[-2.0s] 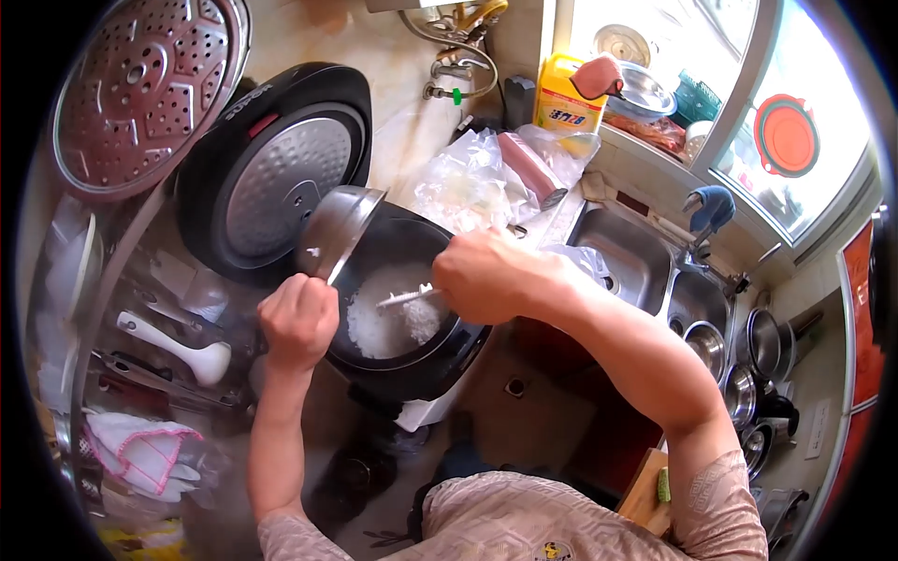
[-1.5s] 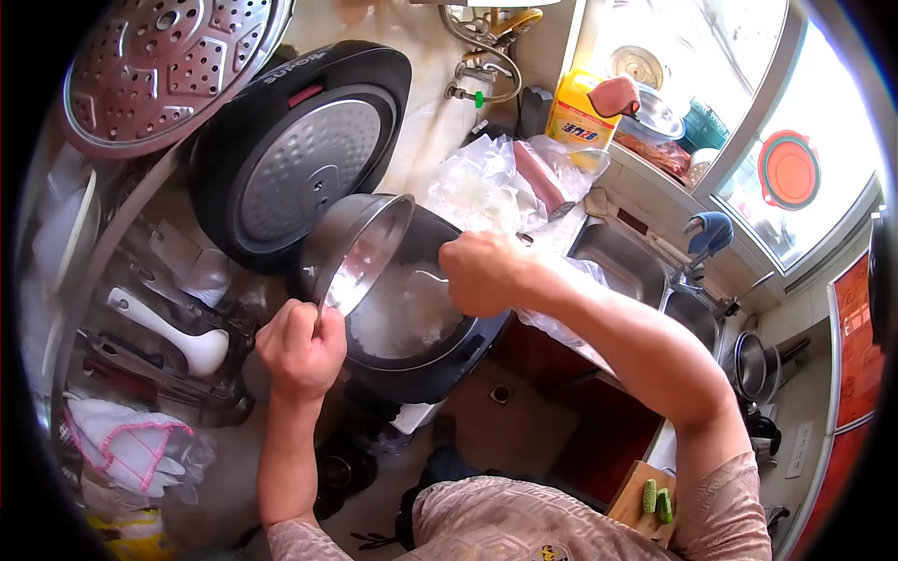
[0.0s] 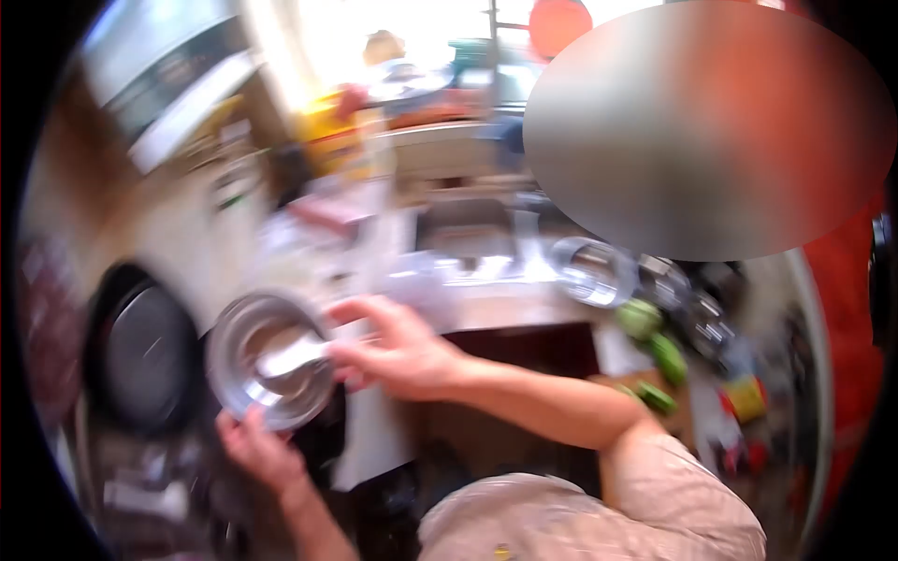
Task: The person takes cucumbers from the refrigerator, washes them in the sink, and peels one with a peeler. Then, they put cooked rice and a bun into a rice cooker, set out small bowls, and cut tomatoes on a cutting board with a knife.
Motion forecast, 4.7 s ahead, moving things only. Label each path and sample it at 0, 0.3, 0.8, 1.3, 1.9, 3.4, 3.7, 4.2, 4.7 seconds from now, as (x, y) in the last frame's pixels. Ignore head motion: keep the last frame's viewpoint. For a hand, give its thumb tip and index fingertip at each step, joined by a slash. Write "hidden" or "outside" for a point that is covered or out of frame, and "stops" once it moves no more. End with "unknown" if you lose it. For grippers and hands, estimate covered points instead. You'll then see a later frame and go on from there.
small steel bowl: (272, 359) (531, 359) (710, 405) (711, 384) stops
white plastic rice paddle: (299, 356) (549, 365) (712, 409) (708, 395) stops
domed steel pot lid with knob: hidden (669, 553) (669, 553) (669, 553) (677, 552) outside (678, 554) (674, 550) hidden
white steamed bun: hidden hidden hidden hidden hidden (704, 532) (703, 508) (618, 454) (245, 381)
left hand: (250, 407)/(245, 401) (481, 379)/(474, 378) (697, 389)/(694, 391) (694, 420)/(694, 423) (614, 502)/(610, 503) (727, 525)/(722, 537) (717, 524)/(734, 493) (632, 484)/(629, 429) (252, 395)/(232, 373)
right hand: (335, 354)/(334, 329) (575, 387)/(587, 352) (709, 428)/(712, 429) (721, 434)/(725, 439) (698, 560)/outside outside (696, 559)/outside (702, 533)/(714, 531) (640, 430)/(648, 415)

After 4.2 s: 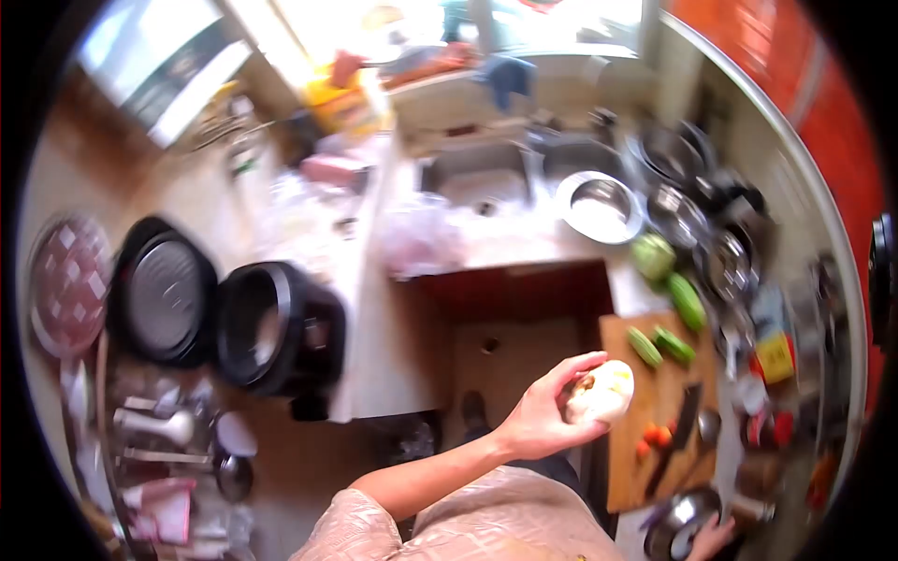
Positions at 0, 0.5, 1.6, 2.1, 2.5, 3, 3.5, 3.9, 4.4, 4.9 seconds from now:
white steamed bun: (600, 394) (246, 316) (226, 343) hidden hidden hidden hidden hidden hidden hidden
black hinged rice cooker lid: (163, 292) (163, 292) (194, 287) (260, 321) (260, 321) hidden hidden hidden hidden hidden
left hand: (601, 427)/(601, 357) (247, 323)/(234, 309) (173, 321)/(158, 307) (281, 360)/(262, 342) (491, 281)/(492, 274) (550, 141)/(547, 134) (482, 136)/(483, 137) (533, 143)/(519, 140) (546, 140)/(541, 135) (571, 235)/(571, 223)
right hand: (714, 511)/(727, 511) (640, 373)/(650, 357) (602, 402)/(611, 385) (642, 423)/(653, 408) (657, 431)/(663, 421) (620, 363)/(627, 362) (616, 339)/(624, 341) (621, 365)/(626, 371) (586, 457)/(583, 467) (682, 546)/(676, 554)

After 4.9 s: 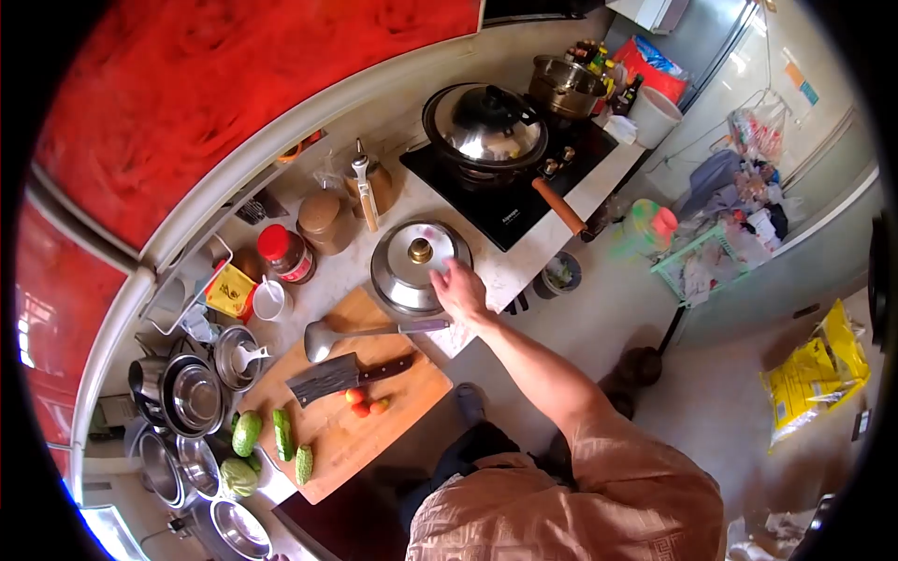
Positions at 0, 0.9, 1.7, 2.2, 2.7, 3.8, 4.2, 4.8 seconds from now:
domed steel pot lid with knob: (420, 266) (438, 211) (643, 223) (605, 70) (571, 73) stops
left hand: (278, 557)/(271, 560) (266, 533)/(255, 528) (328, 433)/(331, 418) (467, 317)/(461, 305) (480, 292)/(480, 296) (443, 331)/(455, 323) (254, 552)/(256, 550) (409, 498)/(414, 495)
right hand: (434, 272)/(446, 265) (471, 195)/(460, 209) (684, 207)/(669, 209) (614, 55)/(621, 56) (573, 59)/(576, 59) (622, 276)/(627, 283) (523, 398)/(534, 401) (450, 382)/(445, 383)

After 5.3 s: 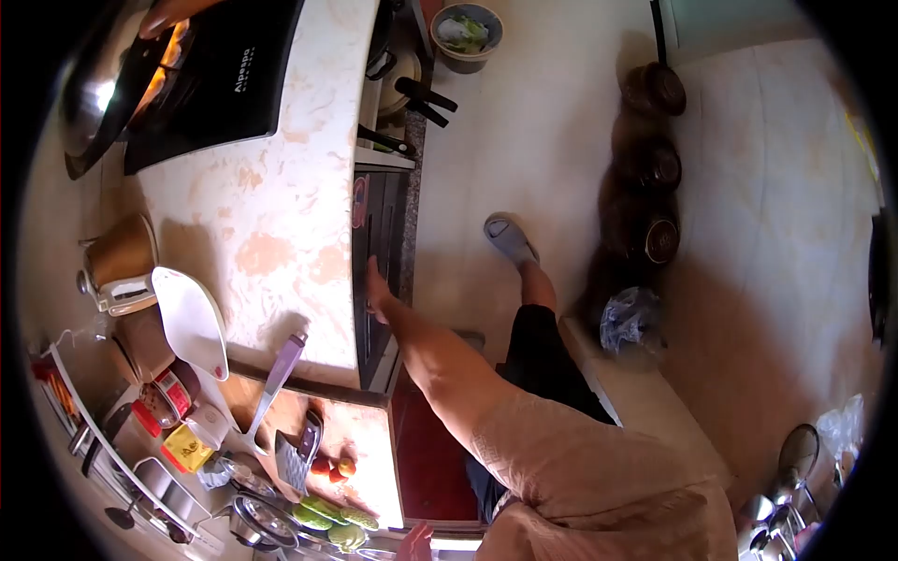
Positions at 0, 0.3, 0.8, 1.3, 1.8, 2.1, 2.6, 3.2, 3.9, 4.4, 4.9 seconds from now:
black dish rack drawer: (375, 278) (400, 281) (452, 321) (455, 316) (454, 325) (442, 358) (448, 323) (438, 336) (457, 311) stops
white square dish with corner flowers: hidden hidden (394, 297) (400, 291) (494, 339) (395, 295) (264, 268) (266, 275) (525, 299) (527, 268) (629, 199)
square dish with pink floral rim: hidden hidden hidden hidden (402, 306) (402, 306) (402, 306) hidden hidden (427, 301) (378, 268)
left hand: (422, 542)/(419, 526) (444, 531)/(442, 518) (439, 499)/(440, 488) (461, 477)/(462, 468) (451, 385)/(461, 374) (432, 386)/(441, 372) (436, 373)/(443, 359) (441, 406)/(439, 399) (418, 336)/(420, 344) (413, 337)/(421, 340) (381, 345)/(405, 348)
right hand: (370, 255)/(364, 273) (399, 262)/(390, 274) (448, 345)/(457, 341) (412, 272)/(409, 270) (545, 298)/(547, 287) (504, 255)/(489, 236) (289, 221)/(290, 206) (320, 226)/(331, 220) (608, 264)/(630, 259) (607, 239)/(625, 236) (696, 212)/(697, 212)

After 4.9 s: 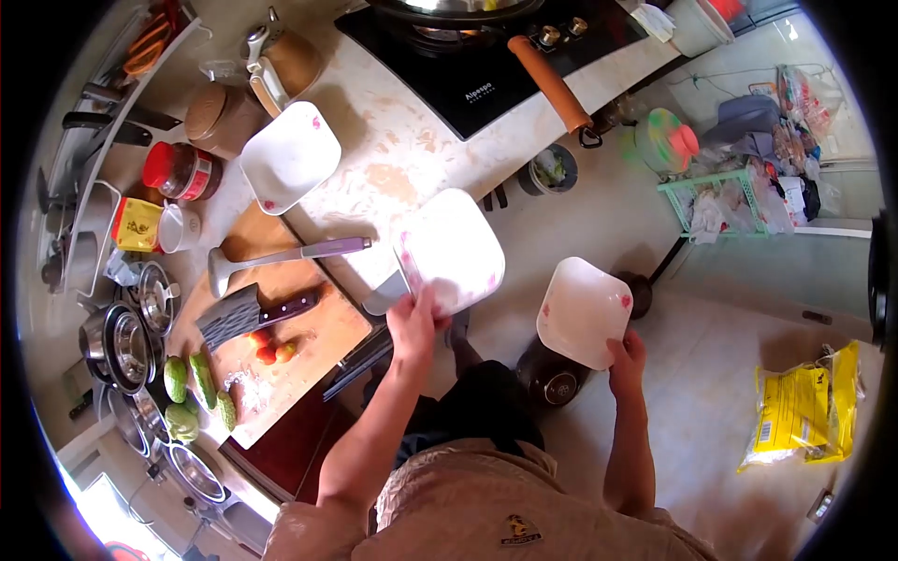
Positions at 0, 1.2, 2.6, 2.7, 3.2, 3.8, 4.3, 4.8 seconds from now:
black dish rack drawer: (373, 351) (373, 351) (373, 351) (373, 351) (373, 351) (373, 351) (373, 351) (434, 308)
white square dish with corner flowers: (584, 313) (452, 291) (370, 308) (365, 314) (367, 319) hidden hidden hidden
square dish with pink floral rim: (448, 252) (379, 107) stops
round dish with orange flowers: hidden hidden hidden hidden hidden (474, 282) (437, 247) (401, 197)
left hand: (429, 287)/(435, 300) (367, 298)/(357, 304) (357, 319)/(353, 321) (354, 328)/(349, 329) (347, 328)/(343, 330) (374, 296)/(375, 303) (378, 309)/(371, 309) (369, 339)/(356, 330)
right hand: (610, 341)/(610, 342) (479, 288)/(483, 290) (416, 272)/(414, 269) (410, 272)/(411, 269) (407, 275)/(412, 272) (512, 286)/(508, 287) (473, 254)/(468, 245) (439, 218)/(444, 233)

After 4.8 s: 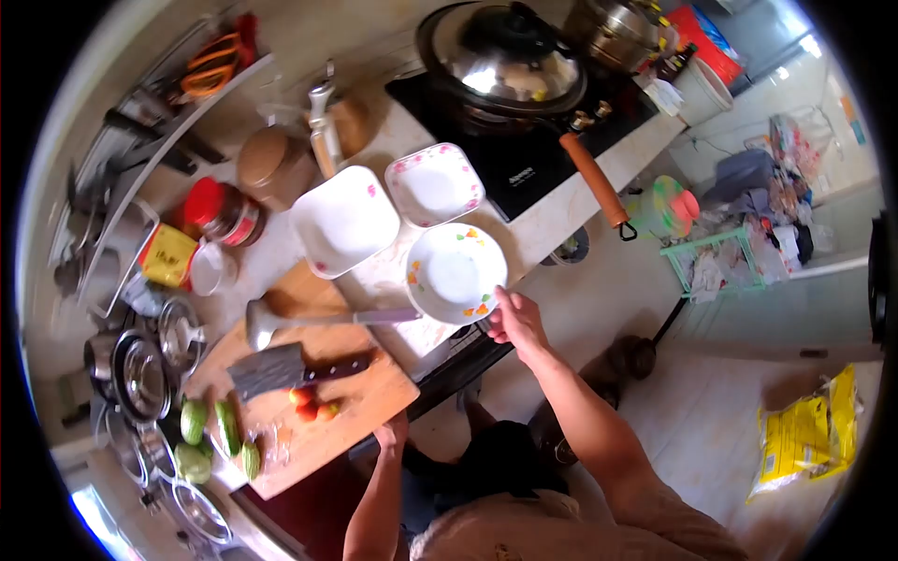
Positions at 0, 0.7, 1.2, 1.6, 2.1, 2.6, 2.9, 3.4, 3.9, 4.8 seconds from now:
cleaver with dark handle: (285, 370) (285, 370) (285, 370) (285, 370) (265, 365) (298, 379) (300, 425) (302, 459) (309, 456) (323, 373)
small red tomato: (306, 411) (306, 411) (306, 411) (306, 411) (302, 413) (303, 415) (304, 446) (307, 462) (301, 445) (291, 425)
left hand: (401, 401)/(389, 392) (273, 437)/(270, 429) (306, 458)/(304, 450) (323, 452)/(321, 445) (292, 421)/(281, 411) (300, 430)/(280, 420) (303, 456)/(284, 450) (302, 465)/(288, 465) (301, 464)/(285, 460) (280, 431)/(276, 424)
right hand: (490, 296)/(491, 309) (318, 391)/(311, 358) (381, 211)/(396, 199) (363, 230)/(370, 214) (302, 383)/(271, 367) (329, 412)/(324, 392) (339, 454)/(334, 437) (337, 471)/(319, 456) (345, 473)/(327, 454) (359, 414)/(350, 386)

